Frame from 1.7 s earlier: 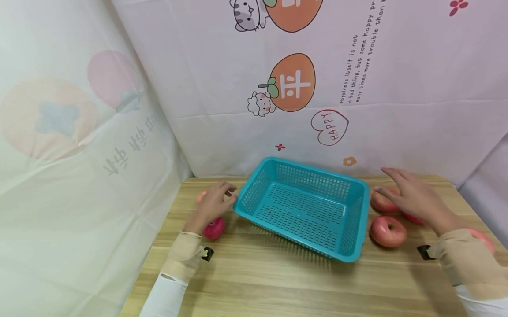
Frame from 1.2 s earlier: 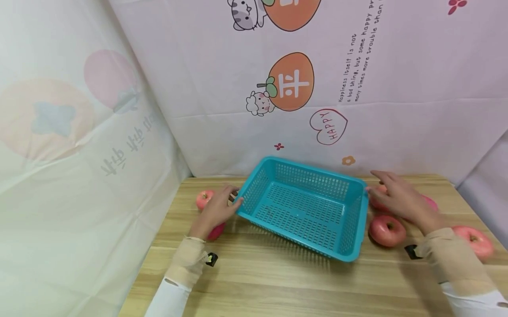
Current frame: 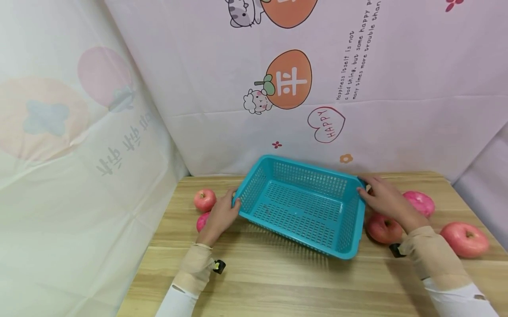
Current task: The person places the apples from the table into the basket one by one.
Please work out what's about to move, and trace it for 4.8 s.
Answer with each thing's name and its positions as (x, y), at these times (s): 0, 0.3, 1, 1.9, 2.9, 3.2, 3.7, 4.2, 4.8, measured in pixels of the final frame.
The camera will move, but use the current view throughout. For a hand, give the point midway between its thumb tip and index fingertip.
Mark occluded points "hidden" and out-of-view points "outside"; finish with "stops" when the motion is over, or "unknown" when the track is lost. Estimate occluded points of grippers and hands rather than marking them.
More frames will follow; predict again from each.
teal plastic basket: (301, 208) (301, 208) (301, 207) (302, 206) (303, 203) (304, 202) (304, 201) (304, 198) (304, 196)
left hand: (245, 192) (244, 193) (245, 190) (245, 195) (246, 199) (247, 201) stops
right hand: (362, 183) (362, 183) (363, 187) (361, 183) (358, 175) (356, 173) (354, 171) (352, 168) (352, 167)

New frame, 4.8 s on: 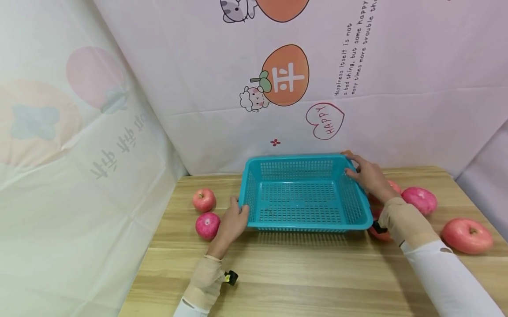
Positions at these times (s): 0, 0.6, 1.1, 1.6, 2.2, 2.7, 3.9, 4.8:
left hand: (249, 201) (250, 200) (250, 200) (247, 197) (242, 195) (235, 197) (225, 214) (225, 224)
right hand: (352, 164) (352, 163) (351, 162) (358, 166) (360, 180) stops

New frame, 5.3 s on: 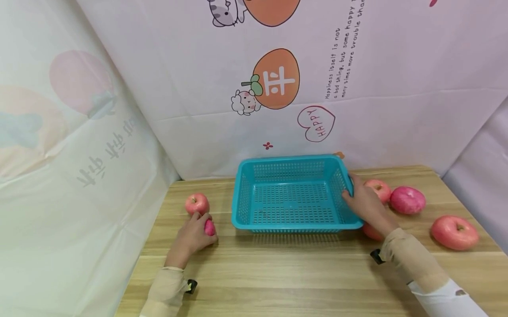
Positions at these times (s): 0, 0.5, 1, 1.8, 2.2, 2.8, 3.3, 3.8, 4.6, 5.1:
magenta round fruit: (204, 230) (204, 229) (204, 228) (203, 224) (205, 219) (212, 212) (216, 207) (220, 203) (228, 197) (234, 194)
left hand: (217, 229) (217, 230) (218, 228) (217, 222) (220, 217) (227, 211) (232, 207) (235, 203) (244, 197) (251, 193)

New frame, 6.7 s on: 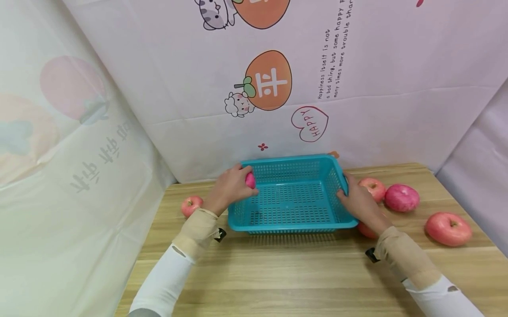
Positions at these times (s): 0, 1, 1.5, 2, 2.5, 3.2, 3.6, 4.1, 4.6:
magenta round fruit: (244, 183) (252, 180) (259, 178) (266, 176) (276, 171) (286, 166) (292, 165) (302, 165) (305, 166)
left hand: (260, 183) (268, 180) (275, 178) (282, 176) (293, 171) (303, 168) (309, 166) (318, 166) (321, 166)

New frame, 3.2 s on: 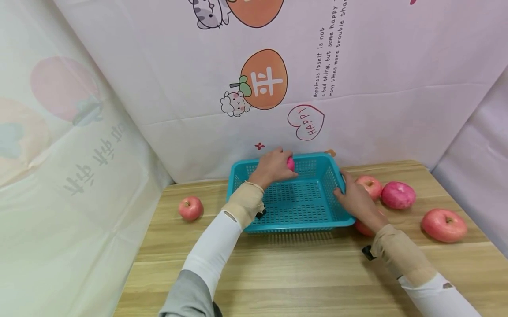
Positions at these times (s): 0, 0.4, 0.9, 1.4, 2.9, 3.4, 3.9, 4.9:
magenta round fruit: (283, 166) (289, 164) (299, 164) (302, 165) (314, 170) (315, 172) (314, 176) (317, 182)
left hand: (300, 167) (305, 165) (315, 165) (318, 164) (331, 172) (330, 174) (330, 175) (332, 181)

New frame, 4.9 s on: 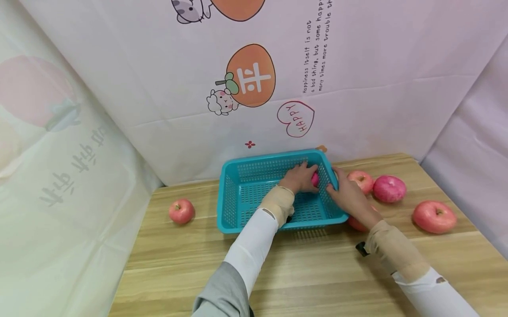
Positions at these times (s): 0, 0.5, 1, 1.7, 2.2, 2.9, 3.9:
left hand: (324, 178) (325, 179) (325, 178) (322, 176) (318, 173) (309, 170) (300, 173)

